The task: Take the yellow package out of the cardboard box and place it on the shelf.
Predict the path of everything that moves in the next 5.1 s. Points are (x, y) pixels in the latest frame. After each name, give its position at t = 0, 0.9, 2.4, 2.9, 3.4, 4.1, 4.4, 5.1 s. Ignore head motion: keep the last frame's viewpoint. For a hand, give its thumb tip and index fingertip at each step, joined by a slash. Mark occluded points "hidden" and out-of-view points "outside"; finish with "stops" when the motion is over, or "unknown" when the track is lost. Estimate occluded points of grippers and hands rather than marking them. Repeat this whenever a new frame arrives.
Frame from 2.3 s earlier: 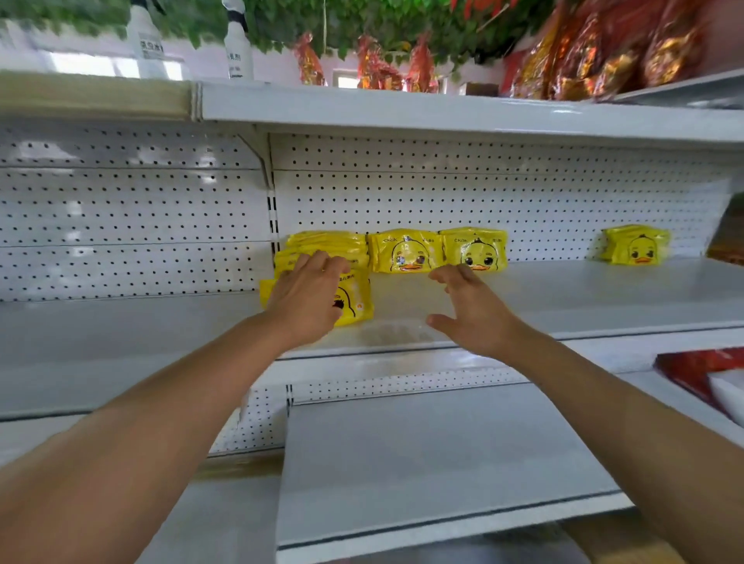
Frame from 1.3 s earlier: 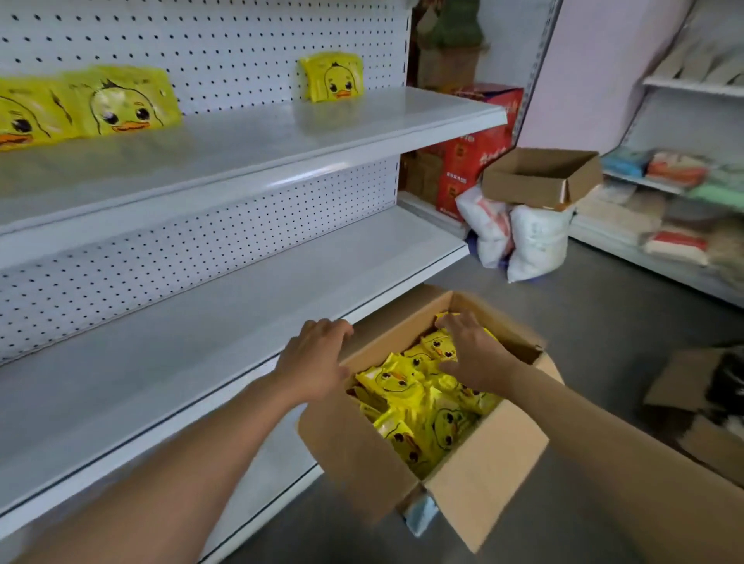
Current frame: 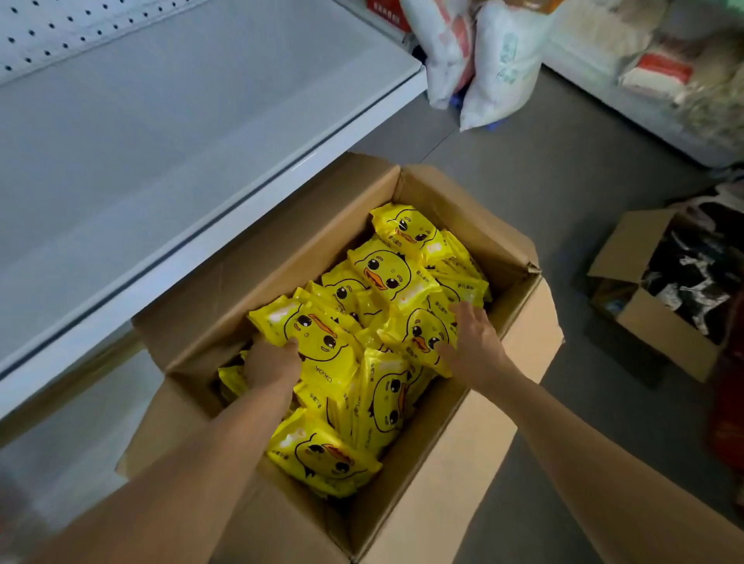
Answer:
left hand: (294, 335)/(283, 342) (282, 299)/(274, 307) unknown
right hand: (438, 342)/(451, 305) (390, 272)/(411, 278) unknown

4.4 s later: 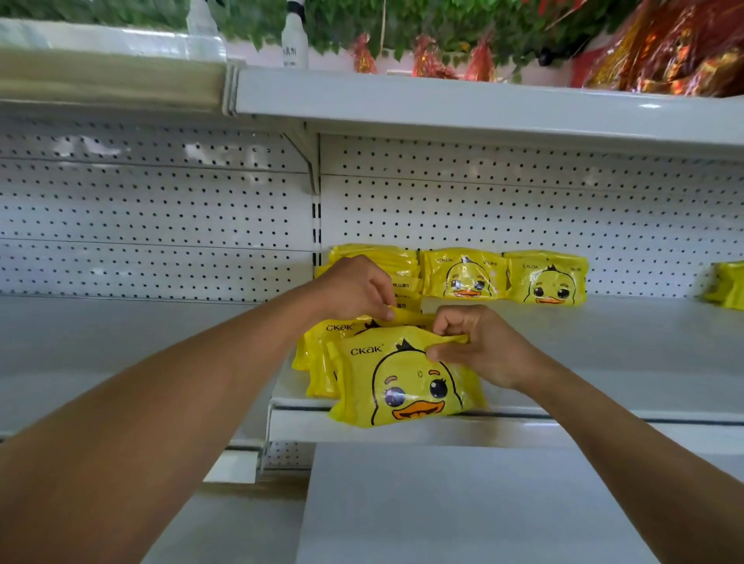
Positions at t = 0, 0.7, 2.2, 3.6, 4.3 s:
yellow duck package: (405, 378) (388, 362) (441, 370) stops
left hand: (396, 317)/(395, 308) (328, 305)/(331, 292) outside outside outside
right hand: (423, 356)/(440, 348) (418, 333)/(427, 321) outside outside outside

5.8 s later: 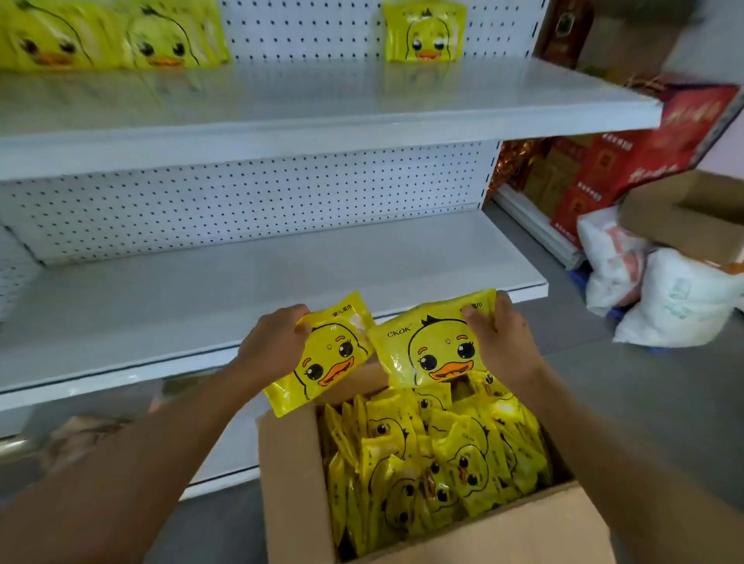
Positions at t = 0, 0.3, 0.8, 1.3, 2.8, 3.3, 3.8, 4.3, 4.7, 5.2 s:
yellow duck package: (322, 355) (197, 308) outside outside (32, 56) (25, 56) (10, 43) stops
yellow duck package: (436, 343) (325, 271) outside outside (25, 4) stops
left hand: (305, 317)/(307, 324) (162, 257)/(174, 260) outside outside outside outside outside (157, 267)/(179, 233) (308, 383)/(327, 360) (390, 470)/(392, 441)
right hand: (467, 302)/(482, 310) (378, 217)/(392, 230) (79, 8)/(96, 48) outside (123, 17)/outside (96, 17)/outside (28, 44)/outside (239, 294)/(289, 241) (405, 396)/(437, 370) (469, 452)/(482, 428)

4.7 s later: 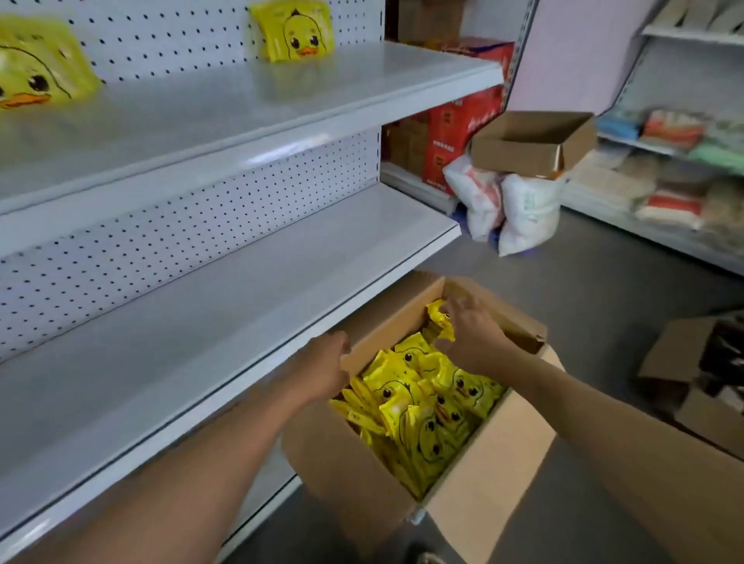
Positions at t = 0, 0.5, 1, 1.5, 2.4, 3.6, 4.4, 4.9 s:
yellow duck package: (424, 436) (424, 436) (435, 431) (419, 398) (361, 354) outside outside outside
yellow duck package: (471, 390) (471, 390) (471, 390) (463, 383) (439, 344) outside outside outside
left hand: (345, 371)/(348, 346) (420, 418)/(407, 396) (414, 427)/(407, 408) (405, 389)/(402, 394) (344, 335)/(347, 344) outside outside outside
right hand: (433, 338)/(444, 310) (472, 370)/(471, 349) (502, 368)/(493, 355) (476, 373)/(477, 365) (432, 325)/(444, 328) outside outside outside

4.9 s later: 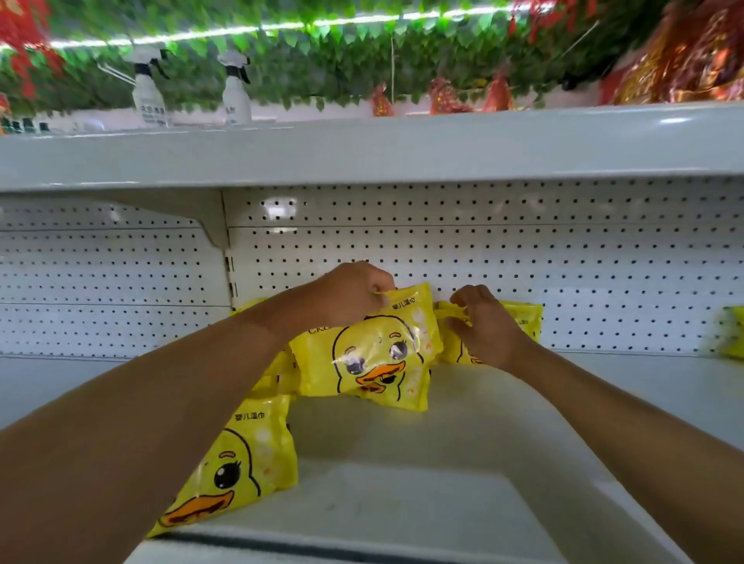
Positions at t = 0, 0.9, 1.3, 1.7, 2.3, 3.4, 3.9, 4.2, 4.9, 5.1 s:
yellow duck package: (370, 343) (364, 390) (370, 396) stops
left hand: (382, 297)/(373, 305) (382, 342)/(388, 321) (407, 404)/(421, 362) outside outside outside outside outside outside outside
right hand: (446, 317)/(453, 298) (486, 362)/(497, 331) (557, 460)/(575, 389) outside unknown

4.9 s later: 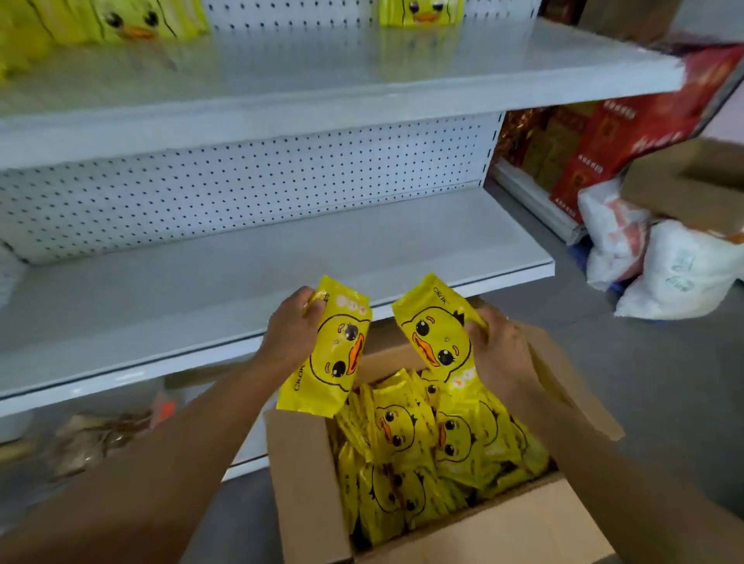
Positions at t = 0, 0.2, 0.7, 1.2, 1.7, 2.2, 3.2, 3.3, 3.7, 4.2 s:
yellow duck package: (329, 347) (258, 324) outside outside outside outside outside outside outside outside
yellow duck package: (439, 334) (404, 288) (66, 160) outside outside outside outside stops
left hand: (319, 296)/(318, 309) (255, 257)/(251, 278) outside outside outside outside outside outside outside (45, 213)/(70, 164)
right hand: (471, 319)/(473, 318) (438, 263)/(440, 270) (179, 126)/(179, 137) outside outside outside outside outside outside (120, 263)/(147, 197)

